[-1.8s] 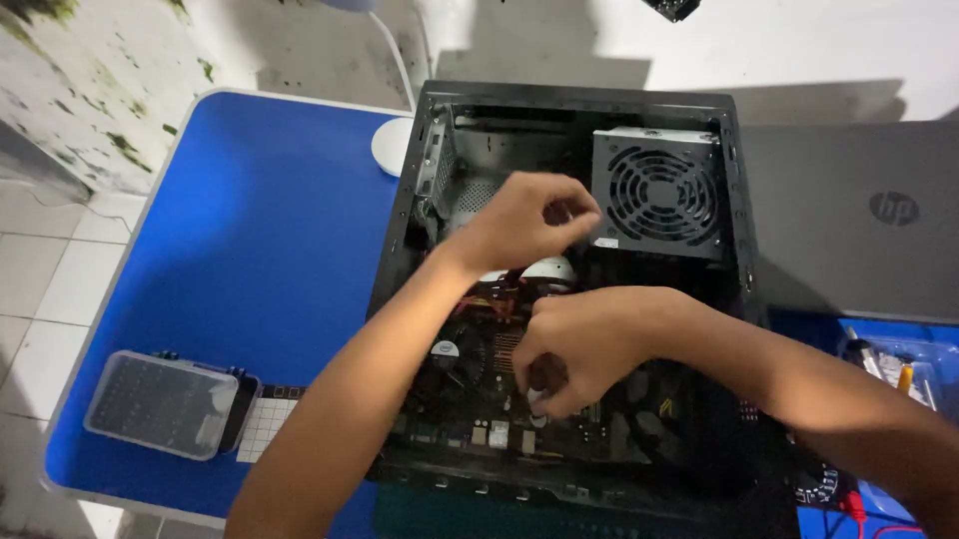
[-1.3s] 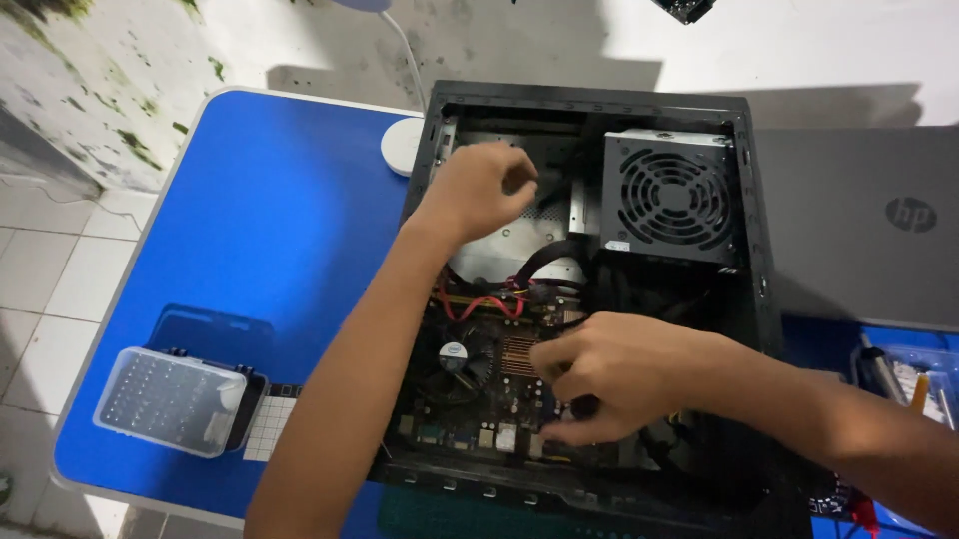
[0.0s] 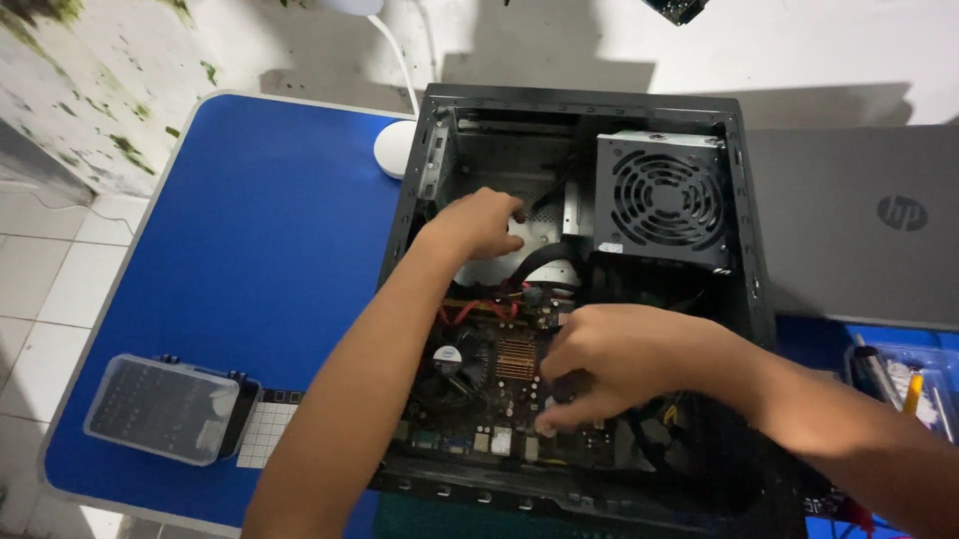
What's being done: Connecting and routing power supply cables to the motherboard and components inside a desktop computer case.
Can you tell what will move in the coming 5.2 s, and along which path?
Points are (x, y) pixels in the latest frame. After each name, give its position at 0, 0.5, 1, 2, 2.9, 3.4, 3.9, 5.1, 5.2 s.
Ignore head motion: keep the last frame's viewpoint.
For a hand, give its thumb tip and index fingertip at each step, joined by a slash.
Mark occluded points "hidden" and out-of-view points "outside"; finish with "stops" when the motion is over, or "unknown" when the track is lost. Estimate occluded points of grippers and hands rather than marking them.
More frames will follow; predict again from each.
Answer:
black and white precision screwdriver: (557, 397) (550, 404) (558, 396) (551, 408) (542, 392) (549, 384) (550, 373) (670, 167) (668, 167)
left hand: (517, 243)/(519, 225) (542, 238)/(540, 229) (585, 263)/(578, 252) (570, 244)/(575, 240) (572, 243)/(578, 241) (571, 241)/(577, 239) (572, 243)/(577, 240) (576, 230)/(578, 237) (572, 228)/(579, 242)
right hand: (547, 418)/(576, 396) (546, 433)/(568, 388) (538, 429)/(541, 415) (552, 444)/(553, 391) (534, 431)/(551, 408) (539, 413)/(565, 397) (538, 398)/(562, 384) (704, 122)/(679, 157) (707, 123)/(684, 152)

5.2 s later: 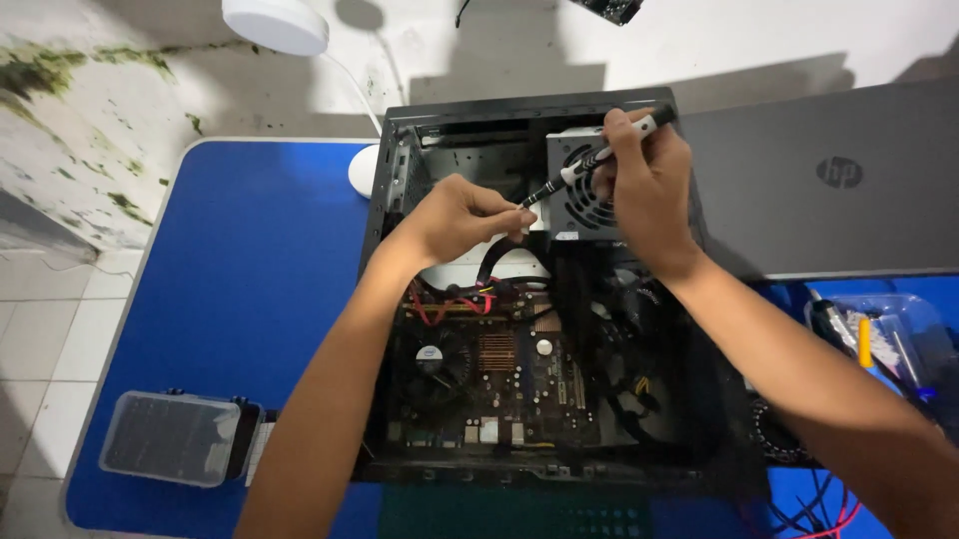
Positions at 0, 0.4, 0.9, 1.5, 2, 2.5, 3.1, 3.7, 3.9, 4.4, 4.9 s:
black and white precision screwdriver: (593, 157) (575, 158) (431, 205) (295, 272) (267, 289) (203, 323) (231, 341) (224, 347) (232, 342) (231, 355) (237, 356)
screwdriver bit case with clear lid: (177, 439) (177, 439) (177, 439) (177, 439) (177, 439) (177, 439) (177, 439) (177, 439) (177, 439) (182, 428) (248, 379)
small metal screwdriver bit: (520, 208) (500, 228) (360, 271) (243, 356) (250, 383) (230, 397) (229, 387) (243, 388) hidden hidden hidden
left hand: (519, 222)/(529, 234) (507, 231)/(513, 237) (367, 281)/(373, 269) (246, 358)/(231, 347) (261, 380)/(252, 369) (242, 393)/(249, 394) (228, 396)/(235, 385) (249, 378)/(265, 379) (218, 399)/(190, 405) (240, 401)/(140, 439) (277, 431)/(230, 382)
right hand: (619, 114)/(606, 142) (542, 158)/(538, 182) (376, 240)/(375, 246) (239, 319)/(265, 309) (231, 336)/(255, 339) (170, 371)/(221, 377) (235, 363)/(262, 373) (218, 376)/(243, 378) (237, 362)/(251, 367) (247, 374)/(247, 371) (251, 375)/(248, 356)

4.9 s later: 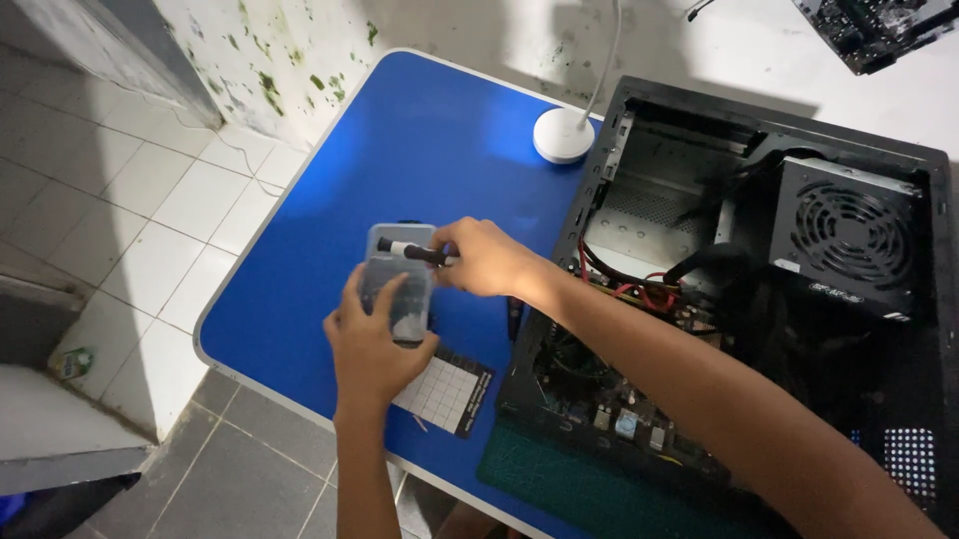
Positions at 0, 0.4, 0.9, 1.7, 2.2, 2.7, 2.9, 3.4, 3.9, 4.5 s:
black and white precision screwdriver: (426, 255) (432, 263) (441, 199) (444, 232) (442, 231) (436, 239) stops
screwdriver bit case with clear lid: (399, 281) (434, 290) (444, 293) stops
left hand: (425, 338)/(403, 277) (426, 334)/(410, 280) (394, 277)/(398, 263) (381, 271)/(375, 264) (434, 273)/(408, 253) (427, 262)/(424, 250) (423, 274)/(421, 256) (432, 382)/(436, 378) (429, 422)/(434, 411) (430, 428)/(435, 425)
right hand: (436, 276)/(430, 259) (429, 283)/(436, 261) (435, 218)/(443, 213) (445, 265)/(456, 235) (440, 252)/(457, 224) (428, 261)/(444, 239) (433, 254)/(447, 238) (436, 261)/(442, 249) (433, 267)/(437, 255) (434, 269)/(437, 258)

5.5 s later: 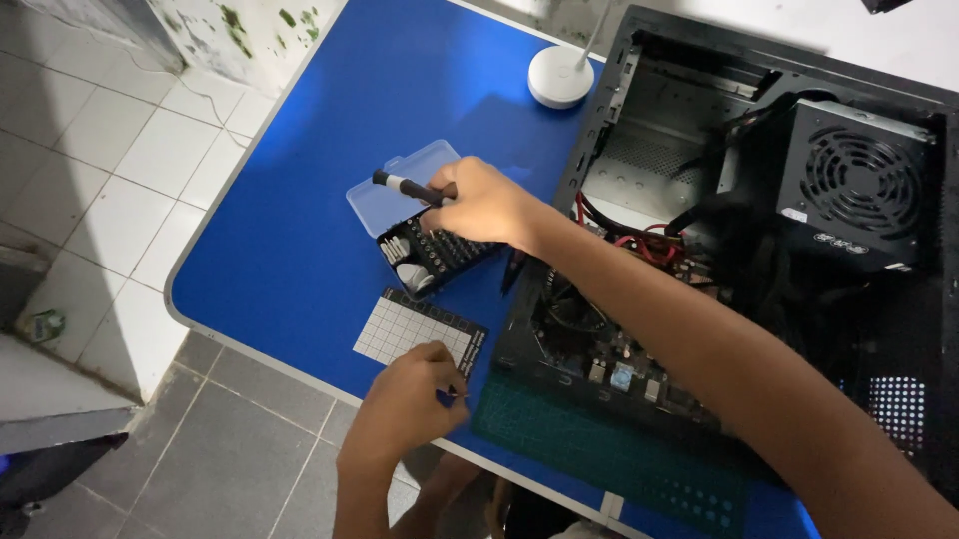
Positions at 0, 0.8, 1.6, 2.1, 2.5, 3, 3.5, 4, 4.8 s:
black and white precision screwdriver: (421, 192) (426, 191) (431, 177) (426, 176) (428, 178) (437, 132) (452, 118) (456, 116) (455, 103)
screwdriver bit case with clear lid: (432, 246) (440, 246) (448, 241) (448, 242) (447, 244) (459, 214) (463, 194) (464, 193) (462, 185)
left hand: (463, 411)/(465, 398) (434, 243)/(441, 234) (453, 237)/(456, 237) (453, 238)/(450, 241) (456, 243)/(449, 243) (461, 217)/(458, 210) (470, 180)/(469, 177) (465, 172)/(467, 169) (452, 139)/(447, 131)
right hand: (422, 225)/(421, 210) (418, 216)/(433, 190) (431, 202)/(441, 179) (434, 204)/(440, 181) (431, 209)/(441, 183) (431, 156)/(443, 140) (455, 138)/(460, 120) (456, 138)/(466, 116) (455, 132)/(458, 115)

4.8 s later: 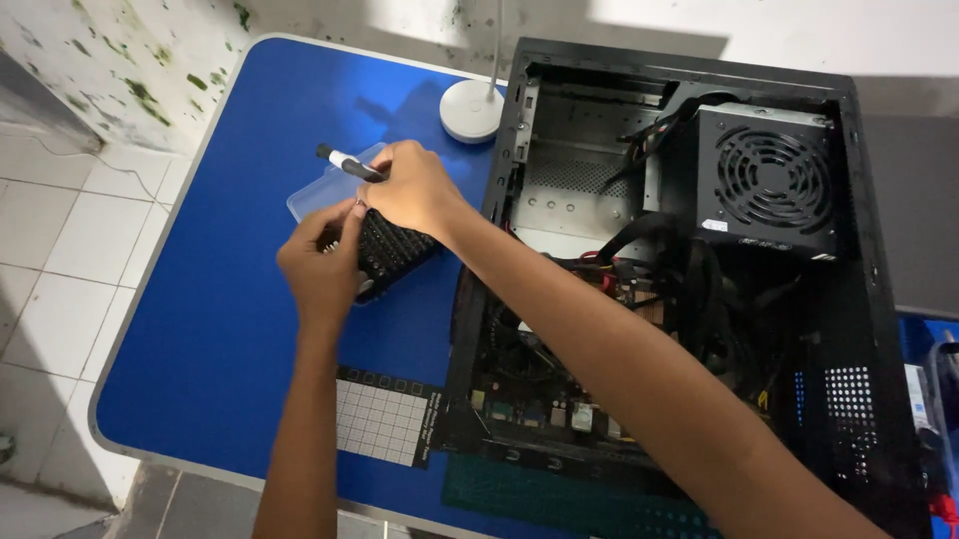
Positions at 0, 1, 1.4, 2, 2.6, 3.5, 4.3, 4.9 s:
black and white precision screwdriver: (358, 169) (359, 172) (359, 173) (357, 175) (355, 170) (372, 152) (357, 145) (387, 145)
left hand: (361, 208)/(354, 201) (396, 261)/(395, 259) (394, 262)/(389, 267) (396, 262)/(395, 263) (388, 267)/(392, 256) (319, 234)/(291, 224) (297, 234)/(284, 217) (288, 237)/(301, 226)
right hand: (363, 200)/(366, 179) (359, 191)/(369, 185) (360, 192)/(373, 182) (355, 196)/(368, 188) (361, 187)/(368, 183) (366, 170)/(377, 179) (360, 158)/(352, 138) (375, 165)/(392, 156)

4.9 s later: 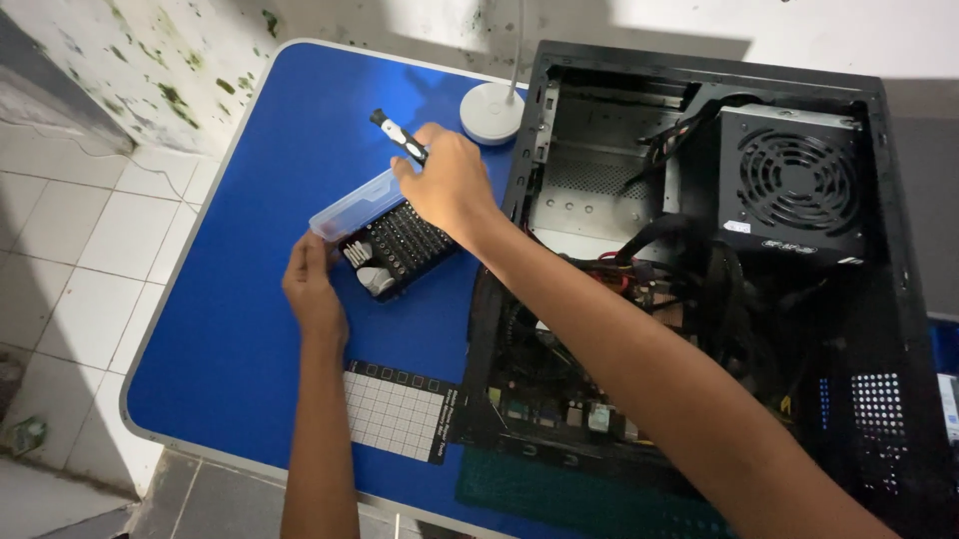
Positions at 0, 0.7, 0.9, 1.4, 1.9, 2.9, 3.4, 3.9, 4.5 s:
black and white precision screwdriver: (409, 145) (420, 179) (414, 198) (422, 189) (418, 191) (357, 303) (371, 355) (381, 365) hidden
screwdriver bit case with clear lid: (394, 244) (395, 235) (395, 233) (400, 224) (398, 226) (423, 224) stops
left hand: (312, 234)/(324, 223) (402, 264)/(366, 224) (404, 266)/(367, 223) (426, 253)/(390, 242) (425, 249)/(386, 240) (366, 331)/(346, 319) (376, 368)/(361, 352) (383, 374)/(369, 369) (390, 236)/(366, 216)
right hand: (397, 164)/(414, 156) (419, 210)/(446, 171) (421, 218)/(439, 178) (434, 244)/(455, 185) (419, 252)/(444, 199) (364, 240)/(349, 232) (388, 341)/(392, 338) (396, 339)/(401, 337) (375, 322)/(379, 315)

